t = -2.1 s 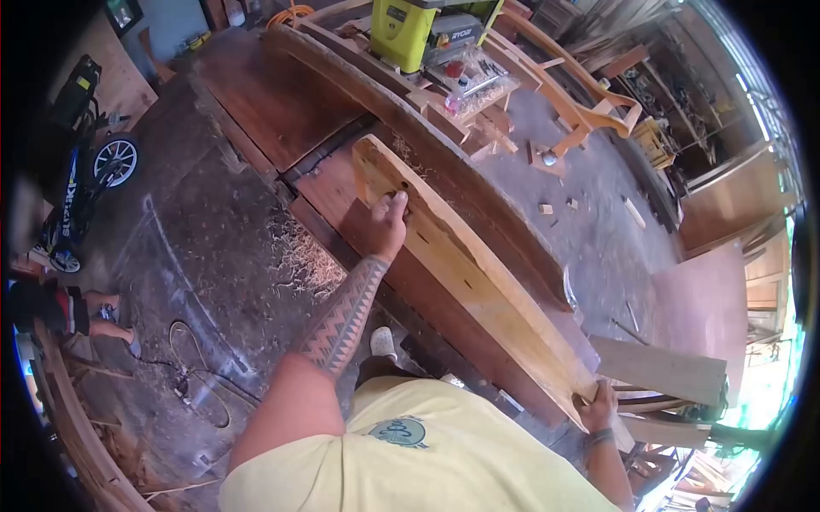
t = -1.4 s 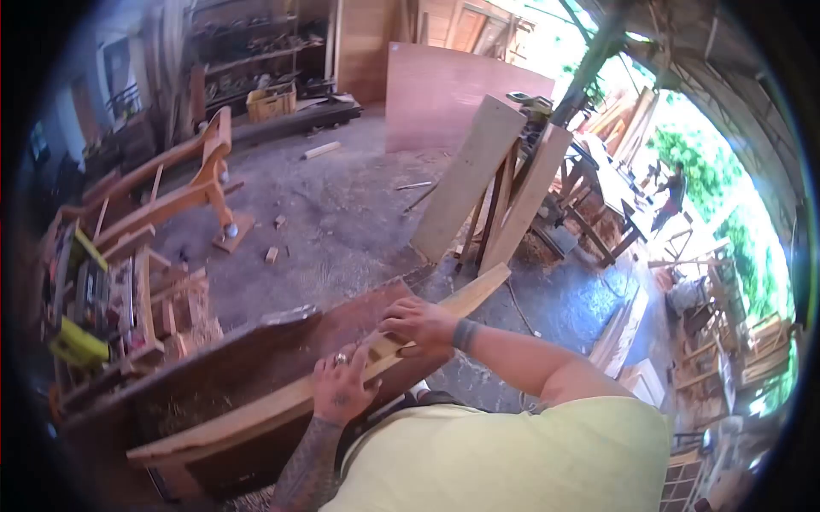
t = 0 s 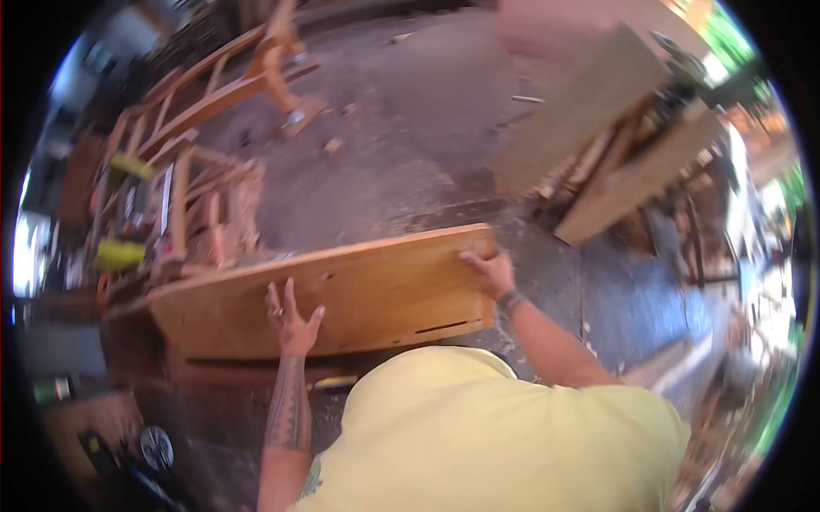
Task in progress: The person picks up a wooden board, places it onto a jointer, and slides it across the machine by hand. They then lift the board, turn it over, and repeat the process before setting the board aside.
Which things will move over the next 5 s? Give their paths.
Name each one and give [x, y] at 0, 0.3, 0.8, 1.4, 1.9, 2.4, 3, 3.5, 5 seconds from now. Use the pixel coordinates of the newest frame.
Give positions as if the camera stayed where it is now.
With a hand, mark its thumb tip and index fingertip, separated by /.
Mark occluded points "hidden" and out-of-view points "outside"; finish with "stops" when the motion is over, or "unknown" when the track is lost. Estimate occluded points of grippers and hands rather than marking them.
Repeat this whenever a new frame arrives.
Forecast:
long light wooden board with slots: [320, 301] [299, 316] [320, 310] [316, 314] [313, 316] [305, 322] [299, 322] [275, 331] [242, 337]
left hand: [322, 310]/[288, 280] [302, 308]/[256, 301] [307, 317]/[270, 311] [307, 335]/[274, 325] [324, 328]/[288, 319] [333, 330]/[299, 320] [286, 309]/[259, 307] [272, 304]/[243, 306] [232, 311]/[207, 313]
right hand: [465, 259]/[477, 250] [474, 257]/[477, 248] [467, 266]/[474, 267] [465, 274]/[474, 263] [471, 254]/[474, 250] [472, 256]/[474, 254] [470, 259]/[478, 232] [407, 329]/[383, 307] [336, 342]/[315, 320]

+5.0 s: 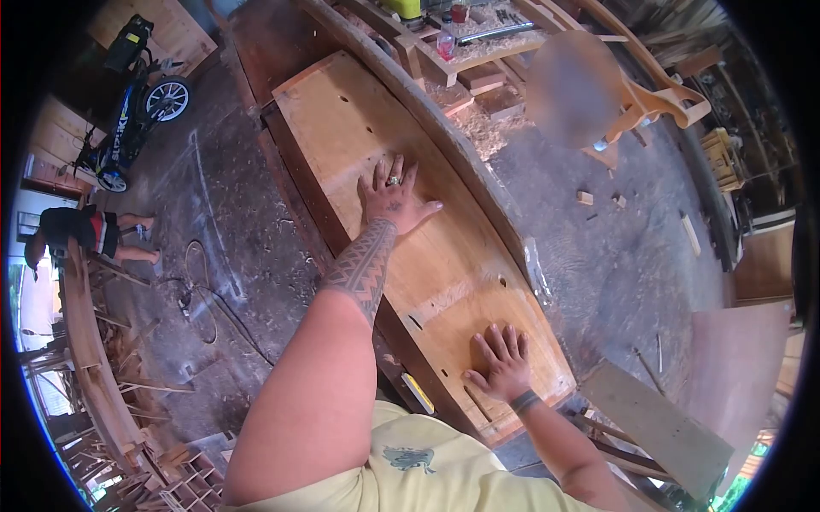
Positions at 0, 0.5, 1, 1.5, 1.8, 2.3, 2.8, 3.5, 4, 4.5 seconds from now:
long light wooden board with slots: [407, 237] [403, 224] [374, 188] [360, 163] [348, 140] [331, 116] [309, 89] [301, 74] [294, 62] [287, 55]
left hand: [436, 207]/[411, 161] [427, 192]/[400, 150] [402, 155]/[378, 121] unknown
right hand: [466, 374]/[478, 336] [458, 362]/[470, 323] [433, 322]/[445, 282] [415, 291]/[431, 251] [401, 270]/[417, 233] unknown

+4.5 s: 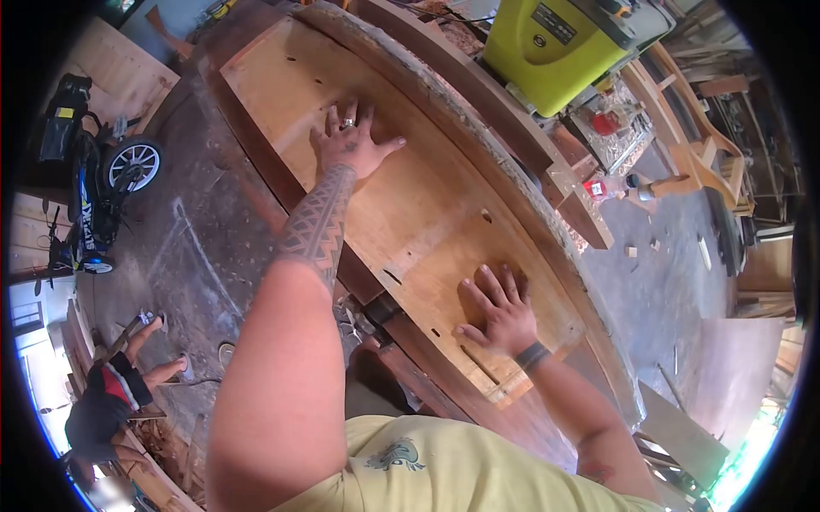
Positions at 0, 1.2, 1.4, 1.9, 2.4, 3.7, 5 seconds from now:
long light wooden board with slots: [378, 192] [347, 159] [347, 145] [331, 133] hidden [298, 101] [275, 78]
right hand: [458, 327]/[468, 280] [422, 282]/[430, 236] [417, 276]/[424, 230] [402, 261]/[410, 213] unknown

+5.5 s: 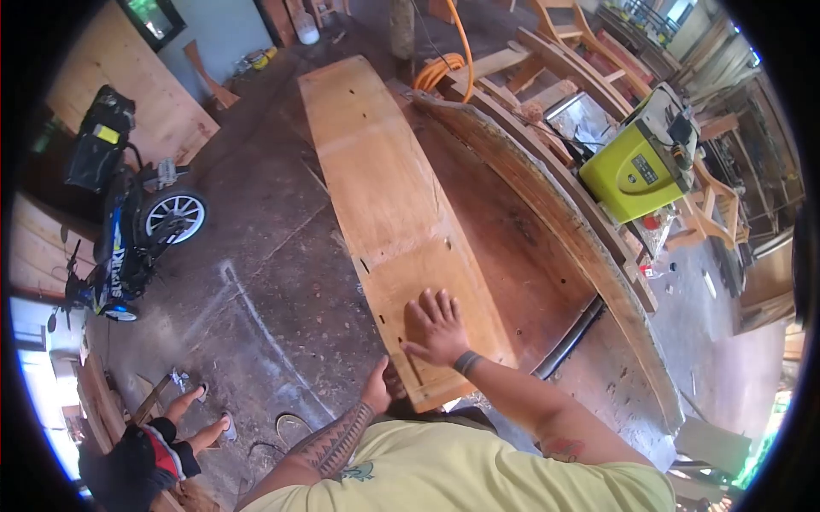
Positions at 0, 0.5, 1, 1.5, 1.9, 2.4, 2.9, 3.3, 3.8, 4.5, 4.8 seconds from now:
long light wooden board with slots: [384, 202] [390, 223] [431, 273] [440, 254] [439, 259] [458, 255] [461, 230] [453, 285] [448, 446] outside outside
left hand: [386, 356]/[392, 352] [395, 381]/[398, 376] [459, 405]/[428, 379] [508, 383]/[477, 346] [517, 383]/[486, 345] [492, 411]/[504, 385] [412, 400]/[419, 386] [412, 348]/[422, 324] [415, 242]/[444, 256] outside outside
right hand: [404, 346]/[414, 300] [443, 420]/[447, 379] [478, 401]/[464, 370] [503, 394]/[492, 368] [514, 385]/[504, 364] [500, 407]/[518, 358] [519, 413]/[535, 366] [486, 488]/[510, 447] outside outside outside

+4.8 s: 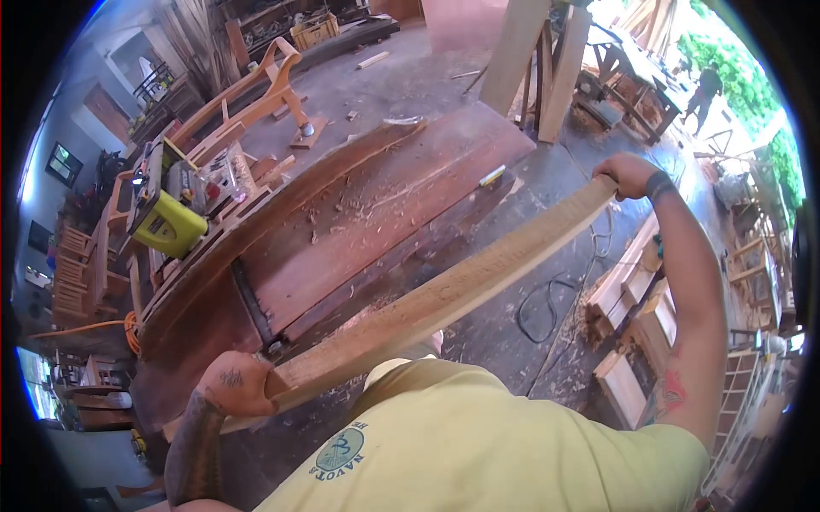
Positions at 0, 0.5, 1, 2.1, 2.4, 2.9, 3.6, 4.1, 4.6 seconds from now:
long light wooden board with slots: [410, 317] [430, 164] [449, 146] [439, 159] [437, 161] [431, 166] [414, 177] [404, 181] [383, 192]
left hand: [274, 409]/[262, 385] [332, 262]/[318, 250] [416, 198]/[401, 190] [433, 209]/[418, 186] [422, 211]/[406, 191] [440, 164]/[412, 172] [406, 169]/[377, 187] [384, 169]/[356, 193] [362, 182]/[334, 208]
right hand: [622, 197]/[599, 180] [560, 83]/[536, 73] [532, 77]/[522, 75] [544, 123]/[527, 109] [545, 128]/[527, 111] [514, 123]/[493, 113] [499, 139]/[480, 138] [484, 147]/[461, 146] [468, 157]/[444, 157]

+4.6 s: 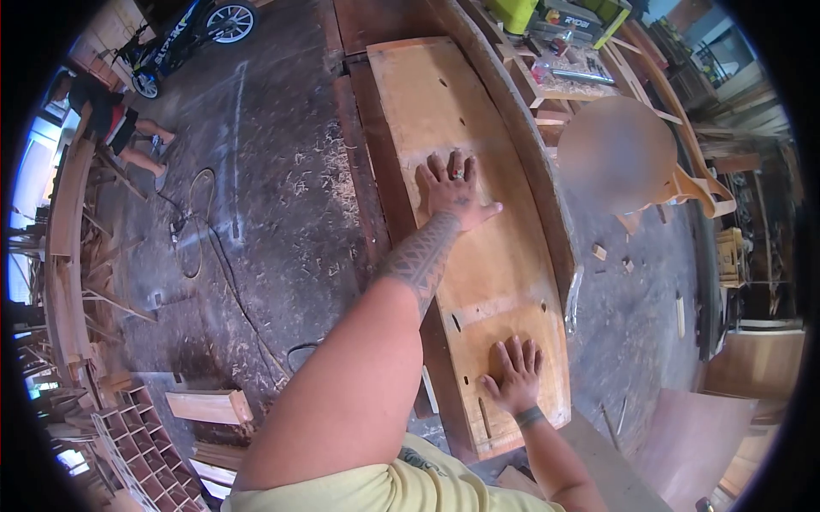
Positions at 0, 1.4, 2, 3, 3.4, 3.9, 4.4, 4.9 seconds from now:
long light wooden board with slots: [471, 230] [471, 211] [464, 200] [467, 190] [463, 180] [458, 167] [452, 154] [444, 141]
left hand: [497, 207]/[469, 156] [491, 189]/[467, 143] [488, 175]/[462, 131] [485, 158]/[460, 115] [483, 149]/[459, 106] [479, 139]/[455, 98] [474, 128]/[450, 90] unknown
right hand: [482, 377]/[499, 344] [459, 325]/[472, 290] unknown

